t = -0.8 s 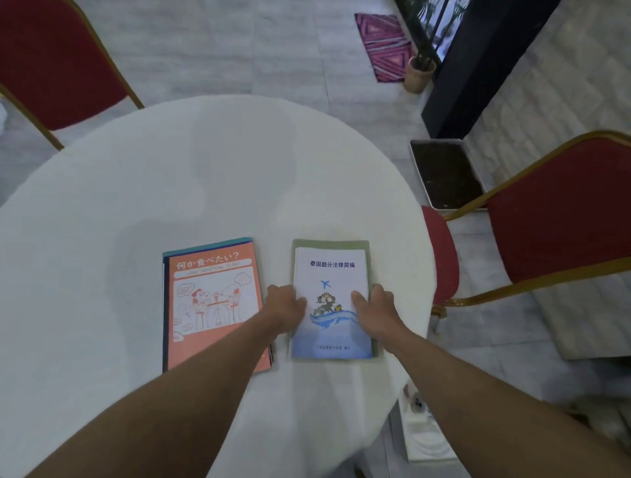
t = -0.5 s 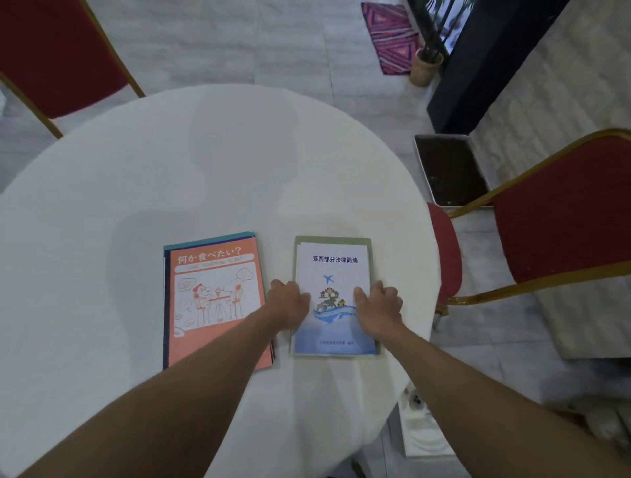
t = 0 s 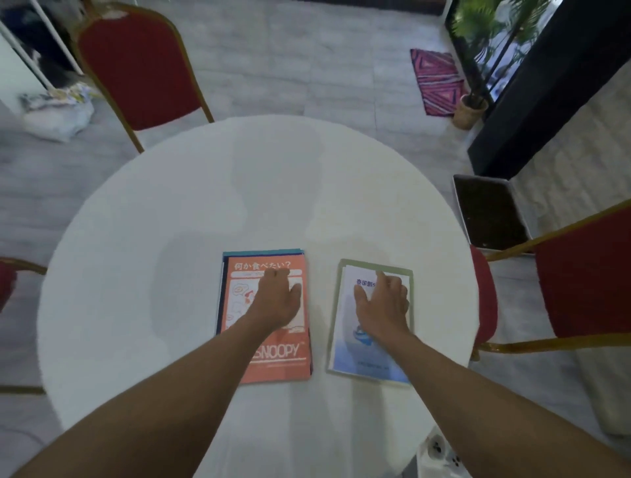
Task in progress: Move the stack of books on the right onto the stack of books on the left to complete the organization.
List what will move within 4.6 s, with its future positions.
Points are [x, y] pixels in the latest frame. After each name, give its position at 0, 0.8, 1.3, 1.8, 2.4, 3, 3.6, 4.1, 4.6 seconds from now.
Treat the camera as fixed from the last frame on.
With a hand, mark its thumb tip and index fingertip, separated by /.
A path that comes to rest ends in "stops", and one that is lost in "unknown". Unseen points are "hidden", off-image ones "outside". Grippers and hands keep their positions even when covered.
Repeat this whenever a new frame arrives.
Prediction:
book stack with orange Snoopy cover: [264, 315] [266, 313] [257, 267] [274, 218] stops
book stack with blue and white cover: [372, 321] [372, 321] [372, 321] [372, 321] [372, 321] [372, 321] [372, 321] [368, 316] [303, 255]
left hand: [297, 282]/[286, 269] [234, 306]/[227, 304] [226, 256]/[224, 253] [244, 210]/[244, 206] [250, 208]/[246, 203] [274, 214]/[268, 201] [347, 307]/[332, 309] [342, 296]/[334, 295] [274, 238]/[280, 237]
right hand: [360, 285]/[377, 273] [286, 312]/[300, 307] [278, 260]/[298, 251] [297, 220]/[305, 212] [293, 217]/[315, 206] [325, 218]/[340, 214] [386, 307]/[413, 309] [382, 306]/[403, 312] [323, 242]/[342, 245]

